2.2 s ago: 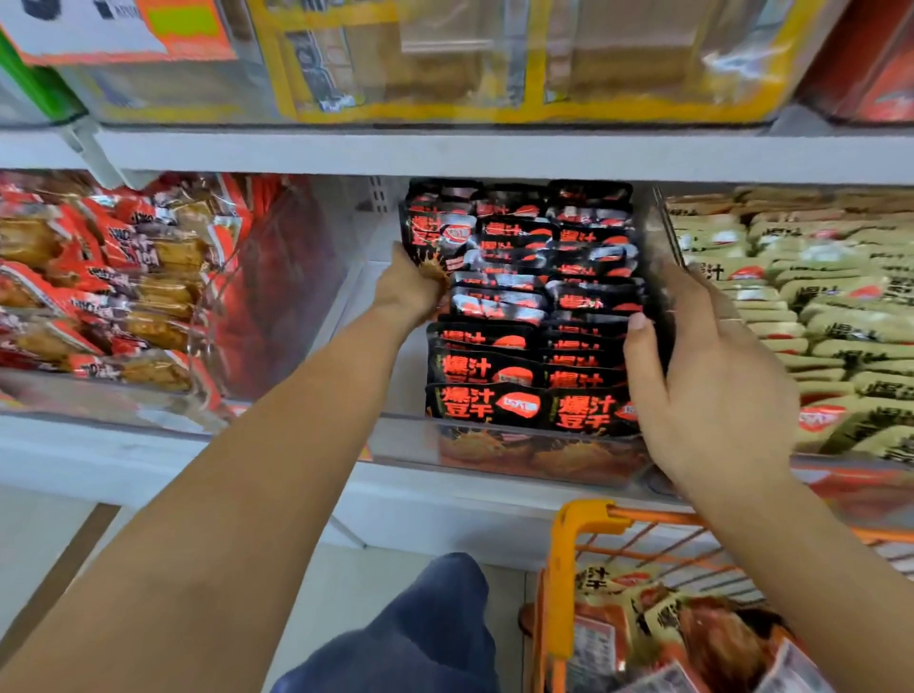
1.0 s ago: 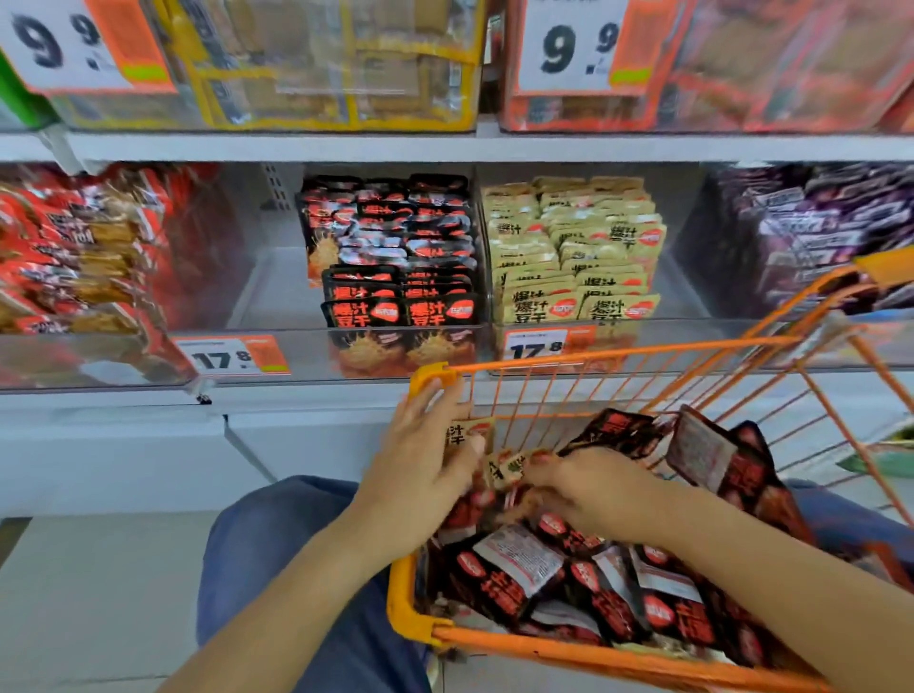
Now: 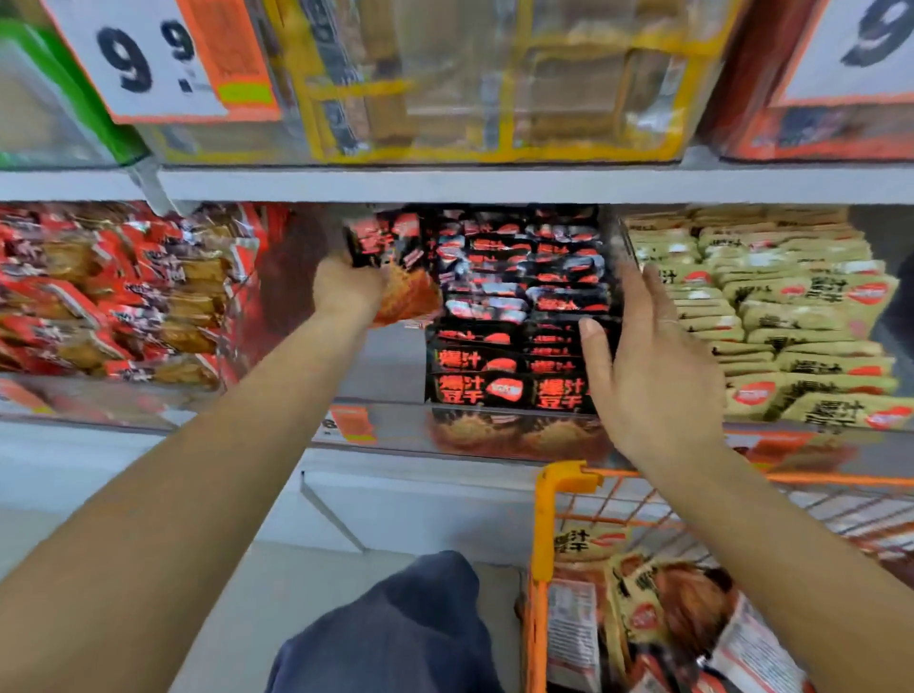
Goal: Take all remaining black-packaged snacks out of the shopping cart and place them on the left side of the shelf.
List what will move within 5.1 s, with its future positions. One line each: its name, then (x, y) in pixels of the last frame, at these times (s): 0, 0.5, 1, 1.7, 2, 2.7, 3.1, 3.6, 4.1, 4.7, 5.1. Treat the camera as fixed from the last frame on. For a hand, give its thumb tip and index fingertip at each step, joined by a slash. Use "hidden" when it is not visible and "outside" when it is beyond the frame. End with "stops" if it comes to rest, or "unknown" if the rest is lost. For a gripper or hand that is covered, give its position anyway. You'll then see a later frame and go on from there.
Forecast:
black snack packet: (393, 267) (426, 269) (431, 296) (431, 296) (431, 296) hidden hidden hidden hidden hidden hidden
black snack packet: outside outside outside outside (672, 565) (372, 289) (423, 291) (429, 297) stops
black snack packet: hidden hidden hidden hidden outside outside outside outside outside outside (689, 611)
left hand: (383, 274)/(376, 270) (420, 284)/(394, 270) (409, 271)/(377, 231) (682, 682)/(635, 540) (592, 528)/(580, 464) (378, 296)/(368, 291) (426, 304)/(408, 310) (414, 274)/(380, 229) (652, 622)/(622, 520) (642, 619)/(625, 536) (607, 589)/(578, 517)
right hand: (588, 319)/(625, 273) (594, 316)/(620, 274) (599, 325)/(608, 272) outside/(634, 685) (739, 589)/(742, 616) (586, 324)/(621, 280) (589, 322)/(612, 280) (624, 333)/(624, 278) outside outside/(610, 648) (741, 633)/(737, 660)

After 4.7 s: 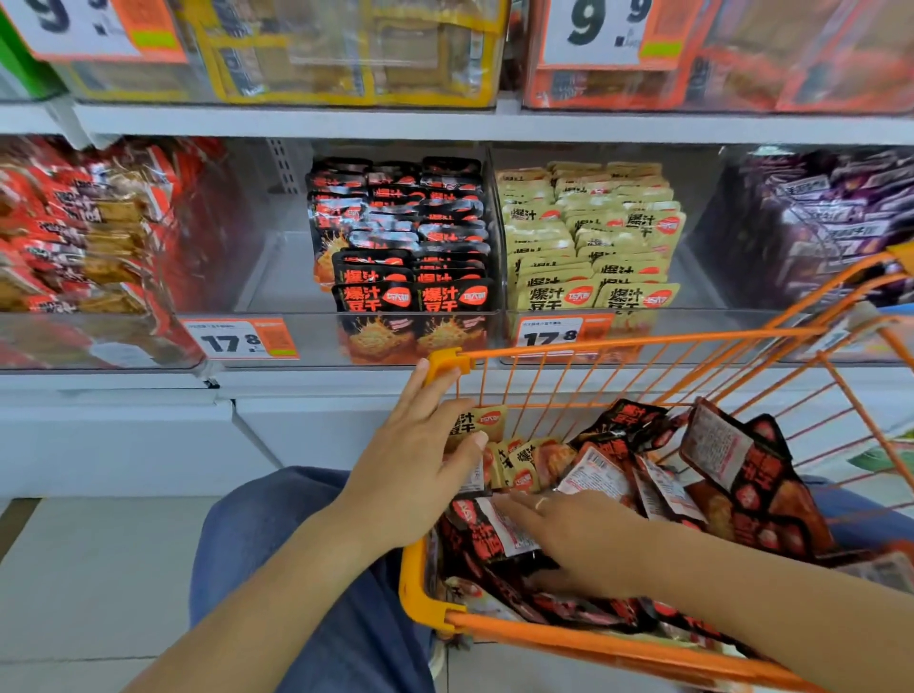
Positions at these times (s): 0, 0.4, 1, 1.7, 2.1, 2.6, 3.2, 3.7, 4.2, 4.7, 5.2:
black snack packet: (493, 532) (531, 439) (277, 251) (332, 237) (335, 229) (331, 238) (331, 238) (331, 238) (331, 238) hidden hidden
black snack packet: hidden hidden hidden hidden hidden (470, 540) (463, 530) (500, 413) (241, 245) (335, 234) (333, 237)
left hand: (484, 426)/(483, 387) (468, 420)/(456, 386) (278, 248)/(270, 260) (323, 255)/(313, 247) (305, 228)/(280, 205) (464, 412)/(458, 353) (460, 409)/(464, 356) (435, 356)/(445, 332) (254, 247)/(246, 237) (328, 260)/(334, 259) (307, 249)/(277, 218)
right hand: (522, 568)/(486, 485) (548, 429)/(553, 454) (443, 251)/(465, 217) (459, 244)/(472, 219) (464, 238)/(469, 210) (518, 506)/(467, 488) (449, 528)/(495, 525) (522, 333)/(534, 365) (447, 240)/(476, 201) (457, 250)/(471, 226) (453, 244)/(463, 213)

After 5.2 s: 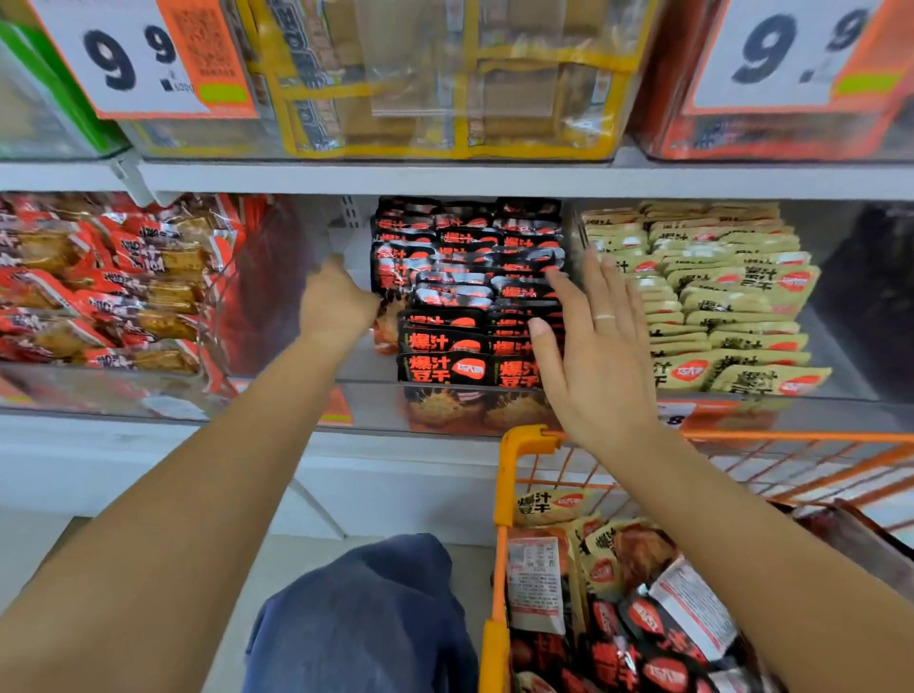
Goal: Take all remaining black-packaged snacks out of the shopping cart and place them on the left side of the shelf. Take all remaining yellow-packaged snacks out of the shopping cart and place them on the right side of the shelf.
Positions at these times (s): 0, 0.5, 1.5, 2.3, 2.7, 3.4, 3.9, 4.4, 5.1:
black snack packet: hidden (638, 686) (315, 285) (397, 290) (392, 320) (392, 320) (392, 320) hidden hidden
black snack packet: hidden hidden hidden hidden (635, 683) (661, 623) (485, 462) (362, 316) (380, 306)
left hand: (368, 298)/(338, 263) (612, 566)/(598, 498) (323, 293)/(313, 297) (381, 315)/(370, 304) (498, 391)/(512, 365) (587, 507)/(602, 465) (503, 455)/(498, 446) (365, 321)/(353, 311) (372, 313)/(354, 303)
right hand: (541, 313)/(551, 272) outside/(658, 662) (570, 309)/(600, 256) (569, 308)/(596, 268) (609, 517)/(589, 507) (659, 535)/(708, 581) (594, 391)/(579, 369) (560, 311)/(581, 268) (560, 308)/(576, 270)

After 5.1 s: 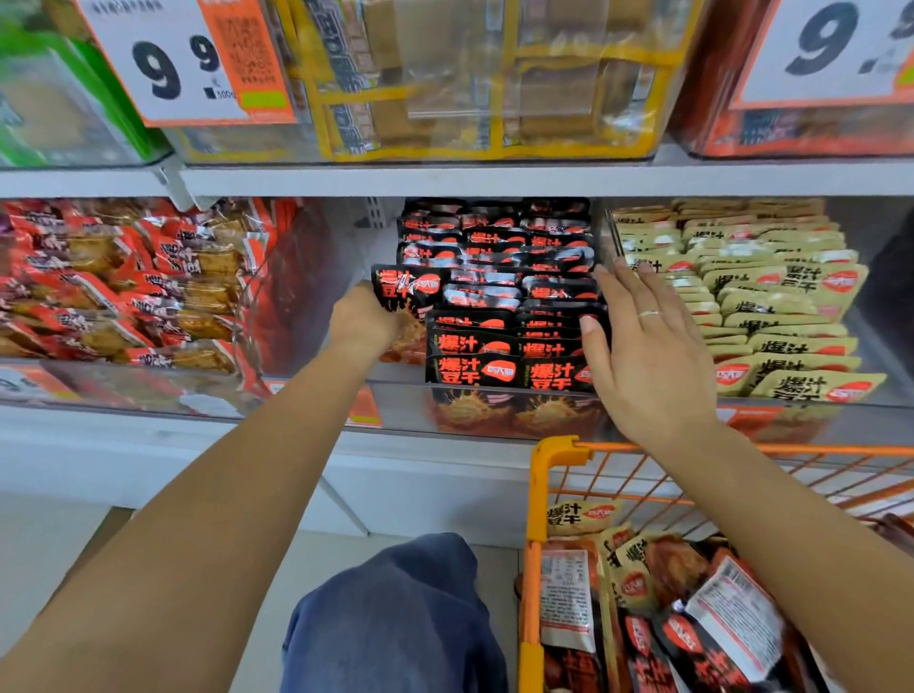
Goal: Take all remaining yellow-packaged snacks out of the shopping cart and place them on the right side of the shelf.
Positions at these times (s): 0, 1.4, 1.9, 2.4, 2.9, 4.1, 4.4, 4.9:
black snack packet: (407, 307) (415, 328) (415, 328) (415, 328) (415, 328) hidden hidden hidden
black snack packet: hidden (704, 654) (744, 601) (741, 571) (533, 499) (414, 325) stops
left hand: (399, 313)/(381, 303) (684, 635)/(655, 553) (689, 639)/(662, 595) (879, 637)/(780, 488) (564, 493)/(561, 468) (395, 332)/(377, 301) (390, 322)/(361, 280) (685, 618)/(657, 511)
right hand: (593, 310)/(610, 271) (747, 621)/(652, 561) (754, 583)/(726, 558) (819, 505)/(704, 498) (572, 535)/(581, 535) (607, 327)/(625, 290) (614, 326)/(625, 276) (769, 643)/(659, 564)

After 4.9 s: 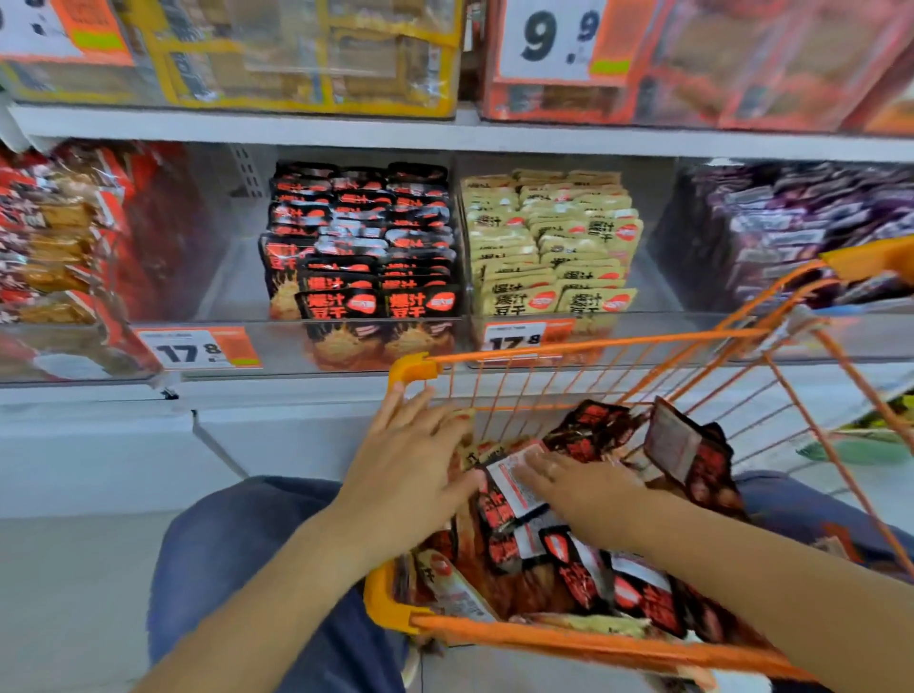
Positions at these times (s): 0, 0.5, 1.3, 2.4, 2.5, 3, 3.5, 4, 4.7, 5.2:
black snack packet: (511, 486) (508, 445) (214, 236) (279, 273) (285, 276) (285, 276) (285, 276) hidden hidden hidden
black snack packet: hidden hidden hidden (626, 487) (626, 487) (626, 494) (546, 461) (225, 261) (269, 276) (282, 278)
left hand: (494, 457)/(485, 397) (482, 425)/(490, 400) (213, 224)/(210, 211) (316, 262)/(303, 232) (426, 359)/(425, 337) (468, 511)/(464, 457) (487, 390)/(491, 355) (231, 259)/(222, 256) (231, 278)/(238, 284) (251, 280)/(249, 283)
right hand: (578, 493)/(506, 454) (546, 442)/(529, 435) (429, 268)/(468, 235) (481, 291)/(483, 235) (532, 348)/(507, 319) (617, 527)/(689, 537) (573, 417)/(579, 419) (416, 301)/(449, 246) (447, 319)/(462, 265) (448, 318)/(463, 264)

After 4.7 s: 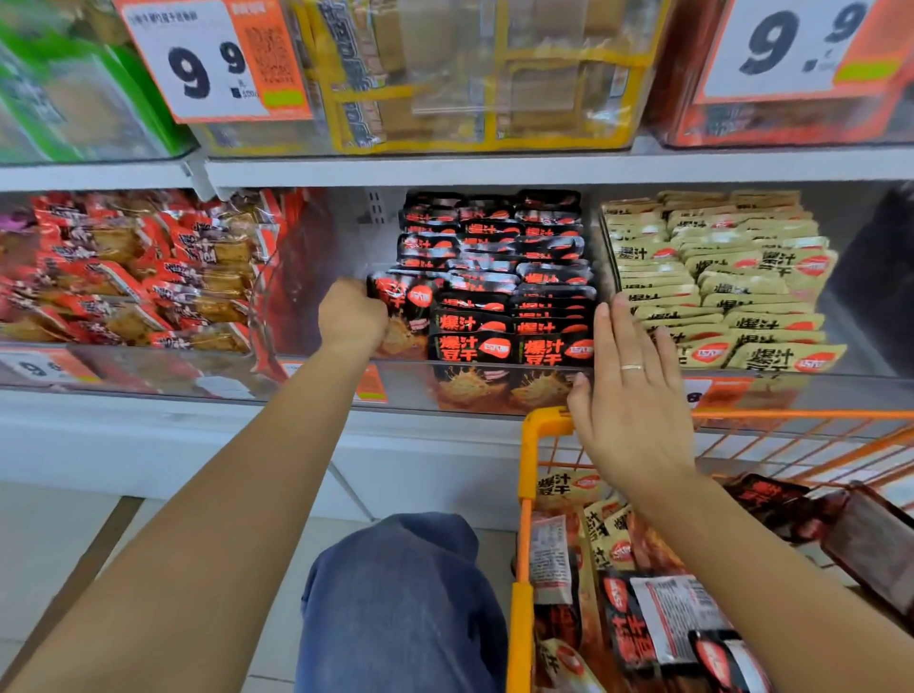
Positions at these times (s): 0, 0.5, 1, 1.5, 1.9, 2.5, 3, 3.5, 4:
black snack packet: (871, 540) (871, 540) (871, 540) (871, 540) (874, 547) (879, 558) (806, 553) (520, 366) (386, 293)
left hand: (363, 311)/(368, 316) (379, 313)/(377, 314) (356, 285)/(351, 277) (385, 307)/(383, 307) (385, 295)/(360, 258) (765, 544)/(774, 485) (794, 484)/(778, 451) (536, 377)/(518, 369) (379, 293)/(367, 292)
right hand: (591, 370)/(610, 308) (591, 368)/(611, 307) (592, 368)/(611, 308) (592, 370)/(608, 312) (704, 386)/(674, 335) outside (898, 492)/(874, 477) (644, 351)/(634, 332) (586, 364)/(619, 306)

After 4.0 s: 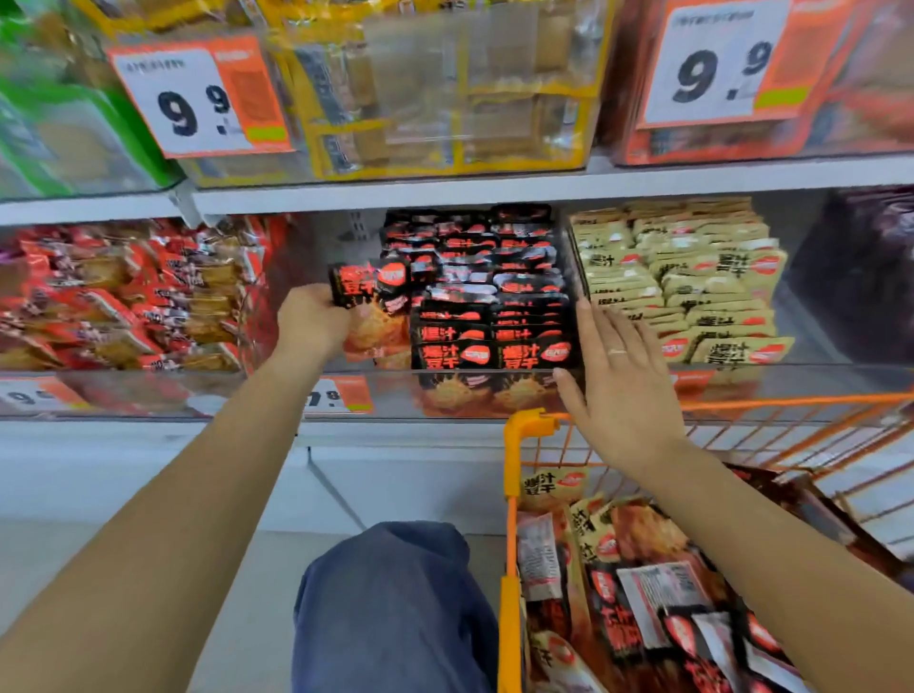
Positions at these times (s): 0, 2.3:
black snack packet: (371, 307) (427, 364)
left hand: (364, 308)/(352, 307) (696, 488)/(673, 476)
right hand: (561, 366)/(589, 311) (892, 499)/(851, 491)

